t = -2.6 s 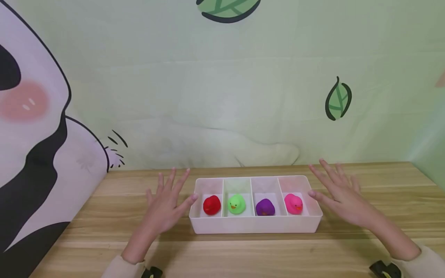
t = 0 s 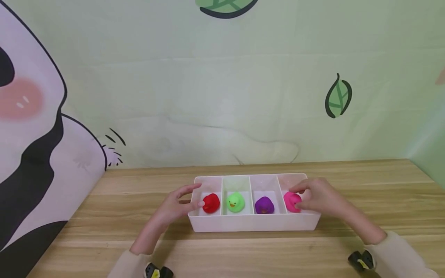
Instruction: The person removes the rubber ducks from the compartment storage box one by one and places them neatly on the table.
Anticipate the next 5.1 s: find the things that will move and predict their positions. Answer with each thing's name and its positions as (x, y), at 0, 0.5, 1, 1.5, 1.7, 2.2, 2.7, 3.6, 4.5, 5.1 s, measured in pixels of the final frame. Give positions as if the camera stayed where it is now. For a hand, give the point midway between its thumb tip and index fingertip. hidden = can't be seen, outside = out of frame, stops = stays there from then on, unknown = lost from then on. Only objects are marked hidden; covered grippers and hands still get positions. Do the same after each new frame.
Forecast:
pink rubber duck: (293, 202) (293, 202) (292, 202) (293, 194) (296, 189) (310, 179) (321, 178) (319, 191) stops
right hand: (284, 195) (284, 196) (283, 195) (287, 191) (290, 186) (302, 175) (312, 173) (309, 186) (309, 190) (306, 179)

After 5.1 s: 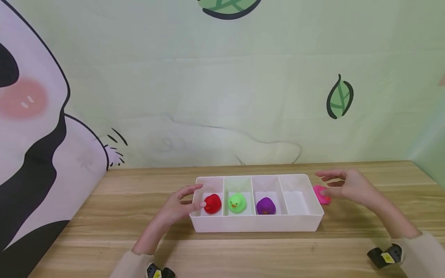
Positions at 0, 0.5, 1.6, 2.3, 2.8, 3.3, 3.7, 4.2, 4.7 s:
purple rubber duck: (266, 206) (266, 206) (266, 206) (265, 206) (263, 205) (266, 201) (273, 194) (294, 184) (318, 179)
right hand: (307, 179) (291, 184) (262, 196) (258, 204) (257, 199) (261, 195) (267, 187) (287, 178) (309, 173)

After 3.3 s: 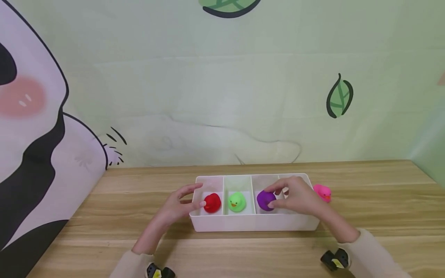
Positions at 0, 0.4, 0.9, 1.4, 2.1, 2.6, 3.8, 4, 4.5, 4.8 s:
purple rubber duck: (266, 200) (272, 193) (293, 183) (318, 178) (339, 182) (341, 188) (341, 193) stops
right hand: (261, 195) (267, 186) (287, 177) (309, 172) (328, 174) (330, 181) (331, 187) (329, 185) (320, 176) (309, 176)

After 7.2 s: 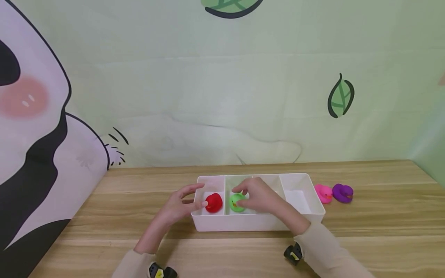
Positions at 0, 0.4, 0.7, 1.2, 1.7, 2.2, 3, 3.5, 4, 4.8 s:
green rubber duck: (238, 202) (238, 202) (237, 202) (237, 196) (247, 191) (267, 189) (310, 187) (331, 193) (337, 205) (334, 214)
right hand: (231, 193) (230, 194) (231, 194) (233, 190) (243, 185) (262, 183) (303, 181) (323, 186) (329, 200) (323, 208)

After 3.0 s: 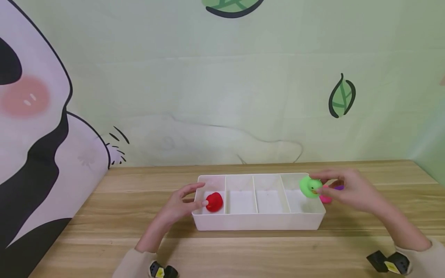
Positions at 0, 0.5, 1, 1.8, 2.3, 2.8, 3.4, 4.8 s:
green rubber duck: (311, 187) (332, 193) (338, 206) (335, 214) stops
right hand: (303, 181) (324, 186) (329, 200) (324, 208) (324, 207) (325, 200) (303, 192) (219, 190)

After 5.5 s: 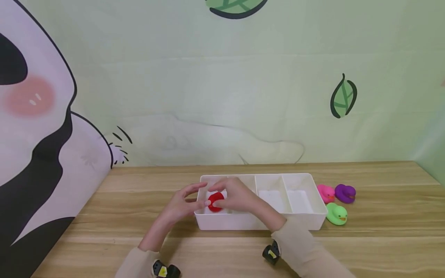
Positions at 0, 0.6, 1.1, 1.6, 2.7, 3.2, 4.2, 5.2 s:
red rubber duck: (216, 202) (214, 202) (214, 201) (214, 193) (264, 185) (291, 185) (339, 190) (360, 209)
right hand: (209, 192) (208, 196) (207, 196) (209, 187) (259, 180) (286, 181) (331, 185) (349, 203)

